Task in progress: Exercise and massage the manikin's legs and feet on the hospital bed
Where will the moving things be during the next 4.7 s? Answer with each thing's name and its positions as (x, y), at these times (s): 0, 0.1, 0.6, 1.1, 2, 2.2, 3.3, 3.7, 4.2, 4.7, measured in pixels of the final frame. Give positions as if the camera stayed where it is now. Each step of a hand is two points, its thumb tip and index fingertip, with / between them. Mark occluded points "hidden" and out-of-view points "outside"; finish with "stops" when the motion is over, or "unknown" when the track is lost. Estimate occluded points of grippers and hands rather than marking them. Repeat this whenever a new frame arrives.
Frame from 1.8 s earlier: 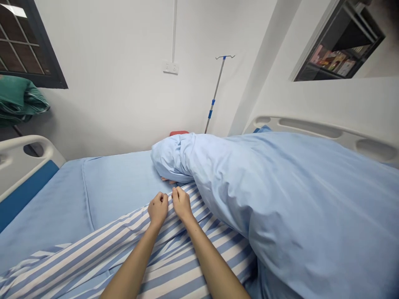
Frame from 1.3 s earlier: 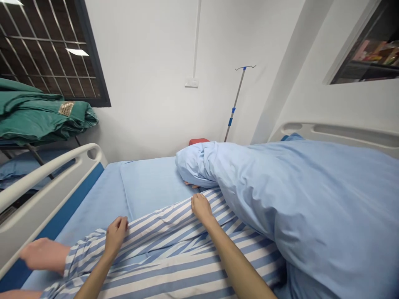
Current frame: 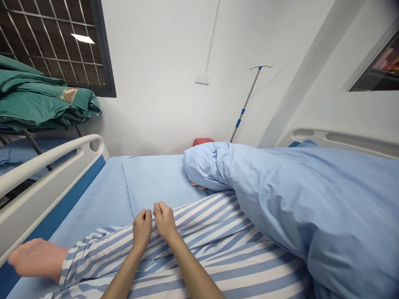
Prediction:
left hand: (151, 209)/(151, 219) (159, 206)/(159, 217) (185, 200)/(186, 209) (204, 197)/(204, 205) (105, 231)/(103, 244) (104, 228)/(103, 240) (164, 206)/(163, 215) (186, 201)/(186, 209) (201, 200)/(200, 208) (145, 240)/(139, 253)
right hand: (157, 205)/(157, 216) (166, 202)/(165, 213) (192, 196)/(191, 207) (215, 193)/(212, 201) (139, 219)/(140, 232) (114, 225)/(111, 240) (174, 201)/(171, 213) (195, 198)/(192, 207) (212, 192)/(208, 199) (209, 197)/(206, 204)

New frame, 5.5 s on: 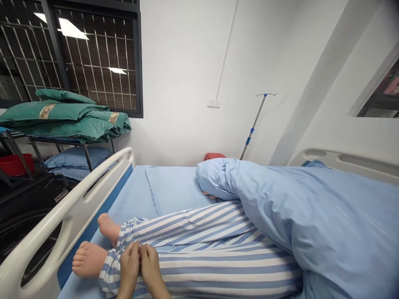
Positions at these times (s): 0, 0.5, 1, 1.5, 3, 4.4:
left hand: (137, 244)/(137, 254) (159, 242)/(160, 254) (192, 248)/(190, 261) (230, 250)/(230, 264) (138, 253)/(138, 263) (185, 240)/(183, 253)
right hand: (143, 245)/(139, 261) (168, 244)/(165, 258) (201, 246)/(198, 259) (239, 249)/(235, 261) (147, 255)/(143, 269) (193, 245)/(190, 259)

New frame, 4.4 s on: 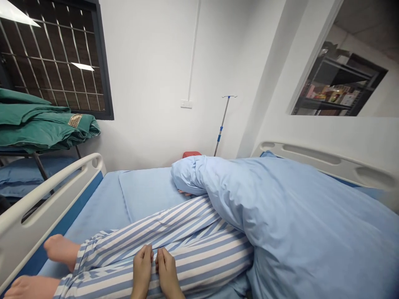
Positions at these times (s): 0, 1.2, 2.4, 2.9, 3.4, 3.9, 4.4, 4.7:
left hand: (151, 245)/(149, 259) (207, 246)/(206, 257) (94, 274)/(93, 283) (98, 258)/(98, 272) (126, 252)/(127, 265) (156, 248)/(156, 260) (189, 243)/(189, 255) (208, 240)/(208, 253)
right hand: (159, 248)/(156, 263) (221, 237)/(219, 248) (150, 252)/(149, 266) (107, 261)/(103, 279) (134, 251)/(131, 266) (163, 247)/(160, 260) (198, 244)/(195, 256) (221, 239)/(217, 250)

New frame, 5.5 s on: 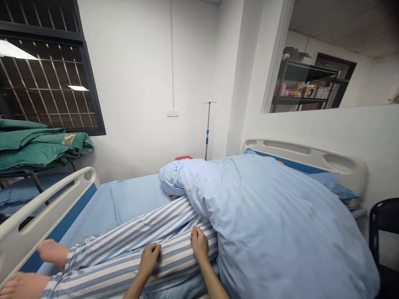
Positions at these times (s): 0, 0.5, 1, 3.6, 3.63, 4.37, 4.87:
left hand: (161, 242)/(160, 256) (111, 257)/(107, 272) (84, 257)/(85, 267) unknown
right hand: (194, 226)/(192, 236) (193, 228)/(192, 237) (187, 234)/(189, 239) (95, 247)/(88, 259) (96, 247)/(89, 258) (95, 247)/(93, 258) (96, 252)/(95, 261)

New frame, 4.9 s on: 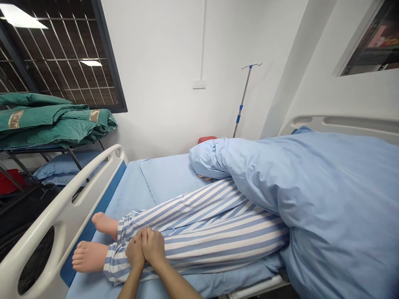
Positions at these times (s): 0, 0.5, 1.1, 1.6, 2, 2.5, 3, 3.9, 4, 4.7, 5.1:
left hand: (142, 234)/(142, 232) (146, 222)/(151, 229) (146, 230)/(150, 234) unknown
right hand: (146, 230)/(145, 238) (154, 224)/(147, 235) (151, 225)/(149, 234) (154, 229)/(154, 235) (157, 227)/(156, 234) (166, 217)/(159, 228) (167, 219)/(164, 227) (174, 218)/(168, 226) (176, 217)/(168, 224) (178, 216)/(176, 226) (179, 218)/(177, 228)

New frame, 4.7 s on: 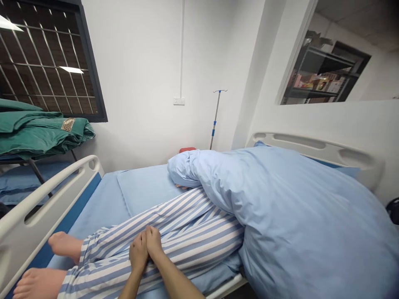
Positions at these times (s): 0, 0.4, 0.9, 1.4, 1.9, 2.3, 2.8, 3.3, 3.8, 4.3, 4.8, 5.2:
left hand: (145, 234)/(149, 239) (145, 241)/(145, 237) (150, 230)/(153, 238) (149, 226)/(152, 237) (151, 231)/(156, 233) (155, 230)/(158, 235) (157, 223)/(160, 233) (156, 225)/(158, 237) (154, 228)/(159, 234) (160, 227)/(163, 237) (163, 218)/(164, 229) (161, 224)/(164, 236)
right hand: (149, 226)/(146, 237) (150, 228)/(147, 239) (154, 226)/(149, 237) (154, 226)/(148, 235) (152, 223)/(147, 231) (158, 225)/(152, 234) (161, 223)/(156, 234) (162, 223)/(158, 234) (156, 221)/(154, 234) (164, 225)/(161, 236) (168, 220)/(164, 231) (165, 222)/(162, 234)

